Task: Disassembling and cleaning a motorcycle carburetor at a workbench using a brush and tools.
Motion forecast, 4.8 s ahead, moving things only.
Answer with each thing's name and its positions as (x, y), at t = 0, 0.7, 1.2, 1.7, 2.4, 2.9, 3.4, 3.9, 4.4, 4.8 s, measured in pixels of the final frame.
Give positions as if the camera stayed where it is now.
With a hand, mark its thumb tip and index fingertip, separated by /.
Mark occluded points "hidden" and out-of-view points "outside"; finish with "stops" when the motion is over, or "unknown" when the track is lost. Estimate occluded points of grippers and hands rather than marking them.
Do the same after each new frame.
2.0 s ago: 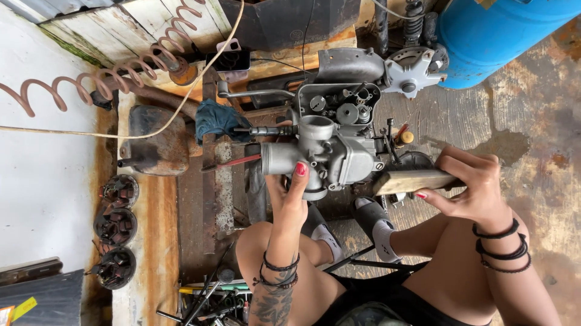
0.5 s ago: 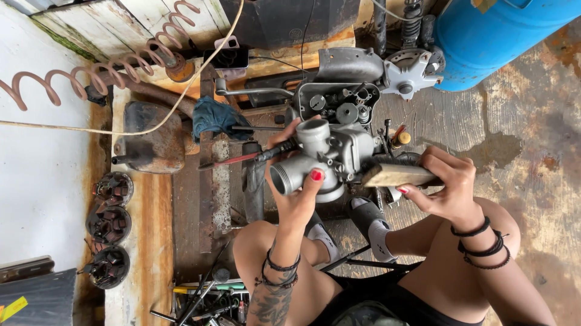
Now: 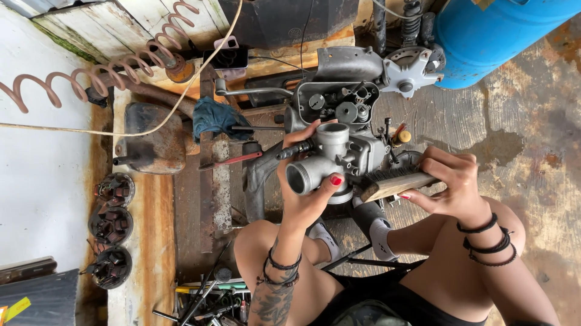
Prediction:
silver metal carburetor: (334, 164) (325, 156) (325, 161) (326, 164) (348, 171) (314, 179) (308, 176) (306, 183) (315, 185) (310, 186)
wooden-handled wire brush: (409, 182) (411, 171) (403, 168) (425, 155) (403, 155) (422, 175) (392, 202) (411, 177) (420, 187) (414, 185)
small black rubber cable boot: (289, 152) (284, 151) (294, 167) (272, 157) (280, 153) (286, 149) (301, 148) (291, 147) (310, 148) (305, 152)
left hand: (337, 174)/(338, 175) (336, 165)/(301, 125) (349, 183)/(293, 129) (310, 185)/(292, 128) (364, 187)/(349, 161) (281, 189)/(288, 144) (307, 172)/(298, 147) (289, 172)/(291, 149) (312, 172)/(310, 148) (310, 174)/(305, 151)
right hand: (401, 193)/(423, 178) (403, 183)/(425, 177) (398, 179)/(422, 176) (425, 177)/(426, 185) (408, 179)/(412, 192) (428, 203)/(428, 184) (391, 222)/(401, 198) (407, 197)/(420, 175) (406, 202)/(426, 181) (399, 203)/(415, 177)

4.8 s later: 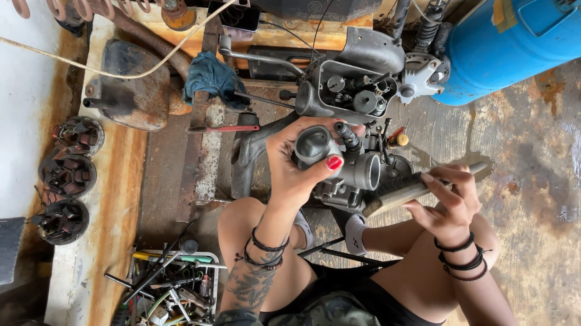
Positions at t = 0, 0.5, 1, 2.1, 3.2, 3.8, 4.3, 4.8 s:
silver metal carburetor: (340, 168) (339, 163) (351, 156) (341, 140) (326, 153) (336, 160) (333, 149) (339, 161)
wooden-handled wire brush: (425, 187) (408, 195) (396, 192) (381, 208) (394, 190) (409, 174) (400, 170) (406, 183)
small black rubber cable boot: (343, 130) (336, 138) hidden hidden (297, 113) (310, 117) (305, 106) (336, 110)
left hand: (346, 154)/(340, 129) (346, 172)/(336, 135) (369, 175)/(347, 146) (358, 147)/(323, 129) (290, 146)/(300, 118) (298, 149)/(312, 122) (294, 134)/(310, 116) (316, 122)/(333, 105)
right hand: (405, 202)/(428, 179) (401, 211)/(409, 178) (387, 191)/(387, 185) (364, 185)/(374, 189) (383, 205)/(393, 182) (401, 188)/(416, 171) (397, 186)/(409, 169) (398, 197)/(411, 178)

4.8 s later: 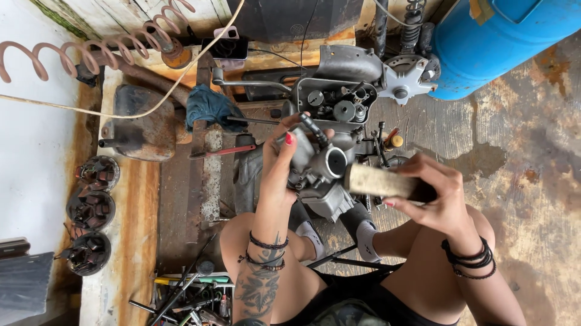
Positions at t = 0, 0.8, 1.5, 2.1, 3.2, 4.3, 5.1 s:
silver metal carburetor: (320, 170) (314, 178) (314, 166) (313, 159) (299, 157) (349, 176) (394, 154)
wooden-handled wire brush: (390, 184) (403, 165) (387, 171) (387, 164) (400, 172) (417, 170) (452, 161)
small black rubber cable boot: (310, 124) (303, 125) (294, 118) (287, 117) (267, 113) (352, 141) hidden
left hand: (291, 138)/(308, 120) (288, 139)/(299, 130) (286, 134)/(298, 130) (277, 117)/(274, 121) (255, 132)/(277, 117) (343, 159)/(335, 144) (399, 193)/(383, 150)
right hand: (384, 198)/(395, 179) (394, 180)/(410, 160) (380, 185)/(397, 168) (380, 180)/(399, 166) (398, 191)/(410, 169) (380, 193)/(378, 155) (435, 148)/(435, 151)

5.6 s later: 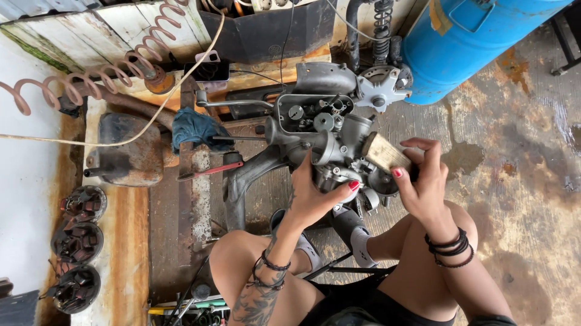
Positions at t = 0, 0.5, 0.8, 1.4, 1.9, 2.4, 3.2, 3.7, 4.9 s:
silver metal carburetor: (340, 152) (345, 172) (346, 170) (342, 174) (347, 164) (357, 175) (350, 164) (361, 171) (317, 168)
wooden-handled wire brush: (392, 158) (399, 162) (411, 147) (393, 167) (406, 154) (390, 153) (434, 130) (434, 163) (427, 169)
small black rubber cable boot: hidden hidden hidden hidden hidden hidden (376, 133) (403, 147) (363, 142)
left hand: (353, 184)/(334, 155) (345, 180)/(331, 167) (340, 178)/(329, 167) (329, 181)/(319, 167) (355, 189)/(336, 147) (344, 191)/(349, 159) (345, 168)/(349, 158) (359, 184)/(348, 151) (322, 163)/(286, 137)
right hand: (395, 171)/(410, 147) (394, 176)/(417, 159) (406, 160)/(432, 138) (390, 177)/(406, 161) (401, 165)/(425, 142) (381, 163)/(408, 139) (441, 133)/(452, 129) (409, 166)/(410, 151) (390, 171)/(426, 152)

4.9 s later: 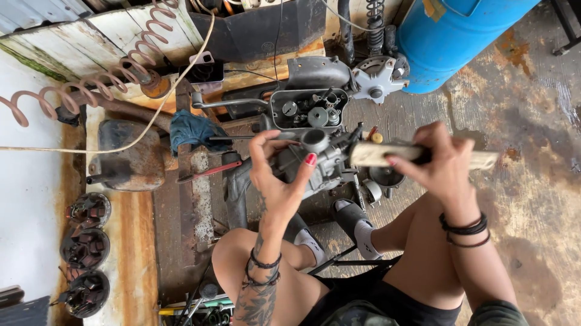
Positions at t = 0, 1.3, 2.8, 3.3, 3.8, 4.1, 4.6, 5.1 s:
silver metal carburetor: (310, 163) (315, 167) (217, 141) (253, 147) (262, 157) (283, 165) (300, 192) (319, 202)
wooden-handled wire brush: (422, 157) (427, 135) (342, 107) (309, 98) stops
small black rubber cable boot: (355, 134) (363, 152) (179, 104) (256, 113) (287, 127) (322, 169) (341, 194) (362, 221)
left hand: (315, 157)/(278, 133) (311, 164)/(278, 139) (180, 150)/(208, 141) (209, 153)/(225, 133) (229, 161)/(232, 148) (278, 171)/(259, 155) (296, 195)/(278, 169) (312, 202)/(297, 170)
right hand: (386, 161)/(420, 140) (432, 132)/(442, 130) (322, 115)/(331, 91) (293, 114)/(286, 94) (322, 91)/(317, 94) (318, 179)/(332, 161) (340, 217)/(360, 204) (373, 208)/(384, 215)

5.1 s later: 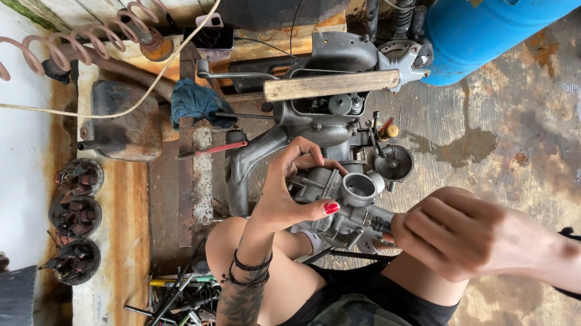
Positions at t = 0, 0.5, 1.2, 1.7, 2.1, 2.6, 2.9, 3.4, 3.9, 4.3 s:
silver metal carburetor: (343, 205) (345, 212) (330, 206) (311, 219) (309, 224) (367, 189) (363, 208) (367, 221) (375, 225) (373, 217)
small black rubber cable boot: (385, 227) (402, 225) (428, 222) (447, 248) (438, 245) (460, 188) (419, 171) (388, 186) (390, 184) (376, 175)
left hand: (337, 203)/(321, 165) (337, 207)/(318, 173) (311, 231)/(281, 179) (284, 247)/(264, 188) (280, 252)/(265, 193) (367, 218)/(324, 179) (381, 244)/(338, 200) (384, 245)/(344, 213) (389, 241)/(365, 219) (384, 231)/(364, 216)
right hand: (400, 215)/(411, 223) (402, 228)/(416, 227) (437, 229)/(438, 214) (458, 241)/(455, 239) (446, 241)/(443, 238) (457, 203)/(464, 183) (416, 183)/(415, 173) (398, 191)/(390, 185) (398, 188)/(392, 184) (380, 181)/(378, 174)

